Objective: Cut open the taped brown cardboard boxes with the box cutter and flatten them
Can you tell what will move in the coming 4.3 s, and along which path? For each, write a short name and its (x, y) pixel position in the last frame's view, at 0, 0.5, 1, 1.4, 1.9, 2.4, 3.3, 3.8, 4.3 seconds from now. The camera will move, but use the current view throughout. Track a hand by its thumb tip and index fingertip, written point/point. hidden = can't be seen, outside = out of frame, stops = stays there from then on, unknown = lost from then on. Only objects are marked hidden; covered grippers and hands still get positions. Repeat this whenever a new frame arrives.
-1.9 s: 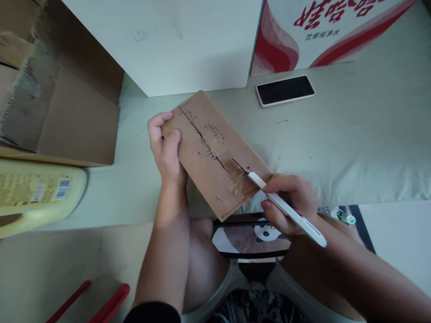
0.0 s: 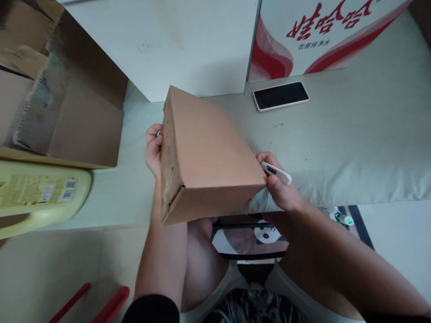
white box cutter: (275, 171) (291, 163) (289, 166) (293, 164) (301, 158) (300, 156) (301, 154) (288, 155) (291, 153)
taped brown cardboard box: (207, 153) (235, 134) (232, 133) (237, 133) (243, 134) (243, 133) (244, 133) (240, 132) (238, 132)
right hand: (269, 181)/(259, 166) (270, 159)/(280, 152) (266, 161)/(276, 155) (273, 159)/(280, 153) (281, 154)/(287, 149) (281, 154)/(286, 147) (281, 152)/(287, 147) (270, 153)/(277, 148) (272, 151)/(286, 142)

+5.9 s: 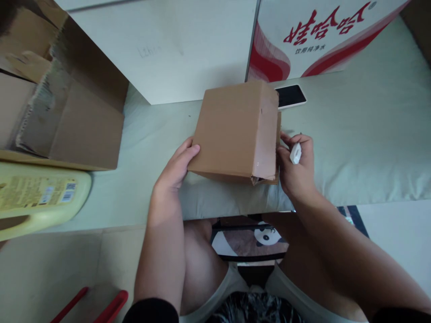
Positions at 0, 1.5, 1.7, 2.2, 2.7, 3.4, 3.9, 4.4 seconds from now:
white box cutter: (296, 153) (294, 153) (297, 155) (291, 159) (290, 160) (307, 157) (282, 155) (281, 158)
taped brown cardboard box: (236, 131) (236, 132) (235, 129) (230, 117) (221, 105) (237, 118) (238, 115) (245, 137)
left hand: (201, 145)/(205, 138) (201, 144)/(206, 139) (199, 143)/(205, 136) (180, 141)/(196, 143) (174, 135)/(191, 133) (202, 141)/(201, 143) (182, 146)/(197, 130) (252, 167)/(243, 144)
right hand: (275, 149)/(288, 144) (275, 149)/(286, 146) (276, 148)/(286, 146) (269, 163)/(282, 148) (281, 183)/(276, 152) (293, 148)/(289, 151) (263, 150)/(279, 147) (260, 155)/(272, 151)

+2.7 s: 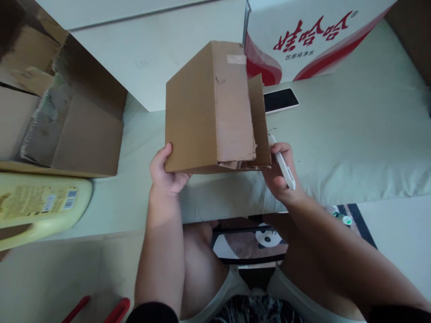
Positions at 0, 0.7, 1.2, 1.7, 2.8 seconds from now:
white box cutter: (281, 162) (299, 159) (276, 157) (275, 160) (317, 223)
taped brown cardboard box: (214, 112) (230, 124) (231, 121) (238, 141) (240, 144)
left hand: (170, 142)/(187, 139) (197, 147)/(197, 147) (177, 152)/(193, 136) (244, 171)/(236, 149) (236, 171)/(241, 155)
right hand: (272, 184)/(269, 154) (285, 151)/(282, 153) (257, 153)/(273, 149) (254, 158)/(266, 153) (280, 195)/(264, 191)

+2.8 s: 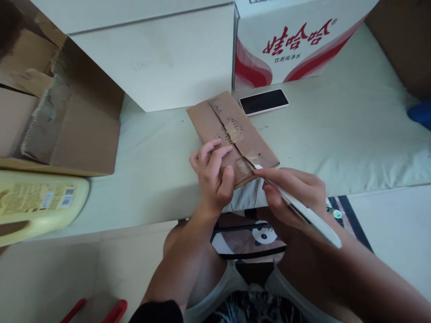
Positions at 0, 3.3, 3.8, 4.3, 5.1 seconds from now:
white box cutter: (296, 206) hidden hidden (263, 152) (263, 152)
taped brown cardboard box: (231, 140) (235, 190) (241, 150) hidden hidden
taped brown cardboard box: (59, 126) (59, 126) (59, 126) (59, 126) (38, 142)
left hand: (228, 165)/(233, 150) (181, 161)/(185, 169) unknown
right hand: (267, 184)/(251, 181) (302, 148)/(281, 144) (312, 162)/(303, 160) unknown

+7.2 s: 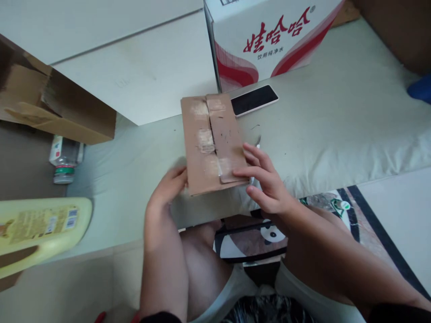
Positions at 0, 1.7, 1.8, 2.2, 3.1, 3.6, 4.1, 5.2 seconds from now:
white box cutter: (257, 149) (266, 204) (264, 203) (260, 191) (249, 159) (249, 164) stops
taped brown cardboard box: (214, 144) (212, 150) (212, 149) (212, 151) (193, 137) (202, 129) (217, 137) (213, 150)
left hand: (198, 168)/(194, 170) (179, 149)/(174, 140) (180, 149)/(174, 140) (178, 150)/(174, 140) (153, 146)/(164, 149) (170, 147)/(171, 140) (168, 145)/(186, 148) unknown
right hand: (244, 190)/(230, 175) (251, 200)/(242, 187) (249, 196)/(240, 186) (249, 185)/(239, 184) (249, 168)/(242, 152) (237, 168)/(238, 153) (229, 176)/(227, 162) (269, 149)/(263, 152)

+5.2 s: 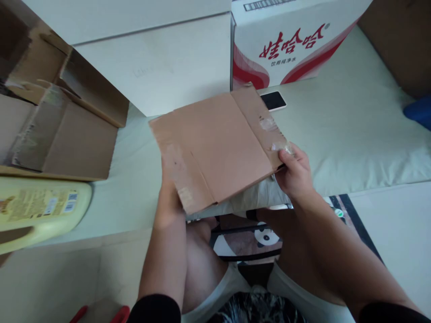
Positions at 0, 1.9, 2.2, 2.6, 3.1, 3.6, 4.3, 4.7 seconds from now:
taped brown cardboard box: (219, 148) (357, 46) stops
taped brown cardboard box: (57, 136) (57, 136) (57, 136) (49, 145) (179, 144) (213, 157) (201, 173) (204, 157)
right hand: (278, 150)/(270, 152) (348, 88)/(356, 80) (243, 122)/(241, 117) (61, 170)/(32, 163) (167, 143)/(181, 144) (244, 171)/(242, 148) (230, 224)/(208, 189) (241, 185)/(222, 164)

